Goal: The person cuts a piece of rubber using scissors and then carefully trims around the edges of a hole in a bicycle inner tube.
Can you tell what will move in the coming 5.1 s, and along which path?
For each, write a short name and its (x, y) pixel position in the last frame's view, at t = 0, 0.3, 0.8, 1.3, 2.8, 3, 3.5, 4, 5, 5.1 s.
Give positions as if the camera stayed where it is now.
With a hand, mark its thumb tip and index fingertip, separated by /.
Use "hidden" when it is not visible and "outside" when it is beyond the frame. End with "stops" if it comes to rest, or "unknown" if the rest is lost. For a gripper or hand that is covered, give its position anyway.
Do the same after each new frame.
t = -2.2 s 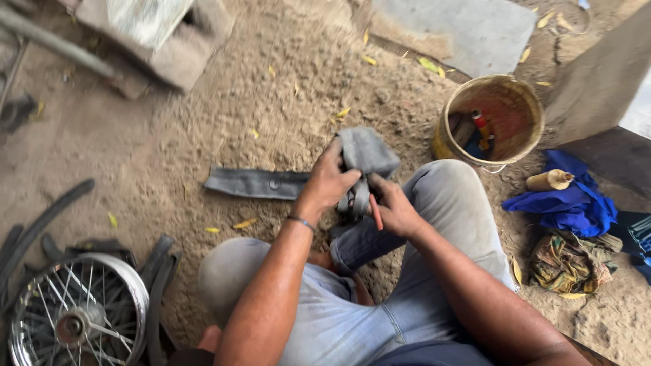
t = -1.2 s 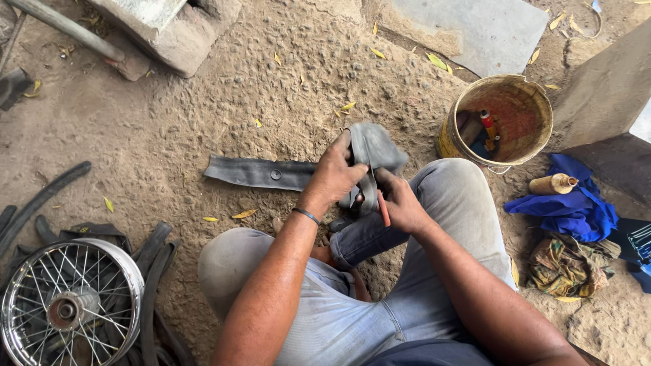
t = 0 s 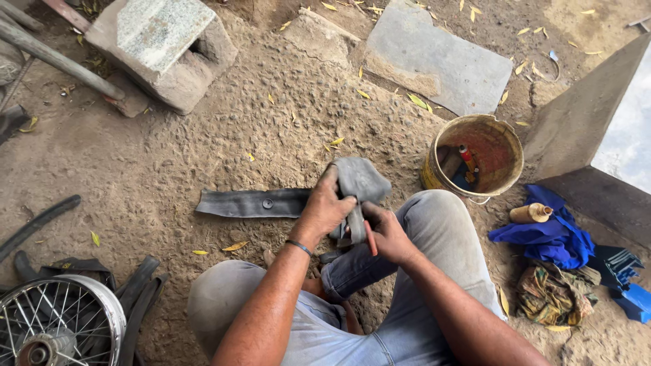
red-handled scissors: (365, 224) (362, 218) (366, 220) (365, 224) (362, 223) (360, 216) (366, 214) (369, 217) (370, 211) (374, 216)
left hand: (352, 198)/(348, 171) (348, 189)/(344, 165) (352, 195)/(336, 158) (353, 202)/(334, 164) (346, 192)/(340, 163) (349, 192)/(344, 165) (353, 199)/(351, 177) (355, 190)/(350, 169) (355, 185)/(352, 162) (359, 188)/(353, 156)
right hand: (355, 223)/(353, 218) (356, 224)/(352, 218) (360, 229)/(355, 219) (359, 224)/(353, 216) (357, 226)/(356, 222) (356, 228)/(352, 222) (353, 226)/(355, 220) (366, 221)/(366, 221) (362, 221)/(362, 217) (360, 223)/(361, 215)

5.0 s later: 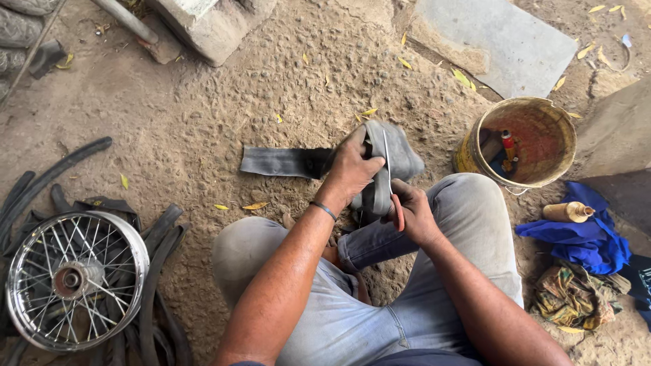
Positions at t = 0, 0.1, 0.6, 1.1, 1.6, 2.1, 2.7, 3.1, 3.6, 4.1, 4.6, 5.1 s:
left hand: (381, 163)/(381, 138) (385, 166)/(382, 133) (384, 172)/(381, 139) (384, 164)/(370, 124) (387, 169)/(375, 127) (382, 163)/(378, 144) (382, 171)/(381, 148) (379, 167)/(382, 149) (382, 170)/(380, 149) (377, 166)/(374, 140) (384, 172)/(372, 133) (379, 168)/(380, 148)

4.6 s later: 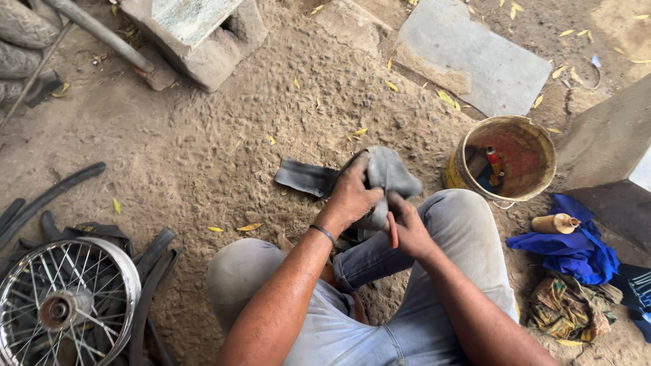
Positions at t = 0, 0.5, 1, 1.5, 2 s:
left hand: (379, 186)/(366, 148) (374, 182)/(375, 163) (377, 182)/(367, 145) (376, 184)/(367, 148) (372, 180)/(371, 155)

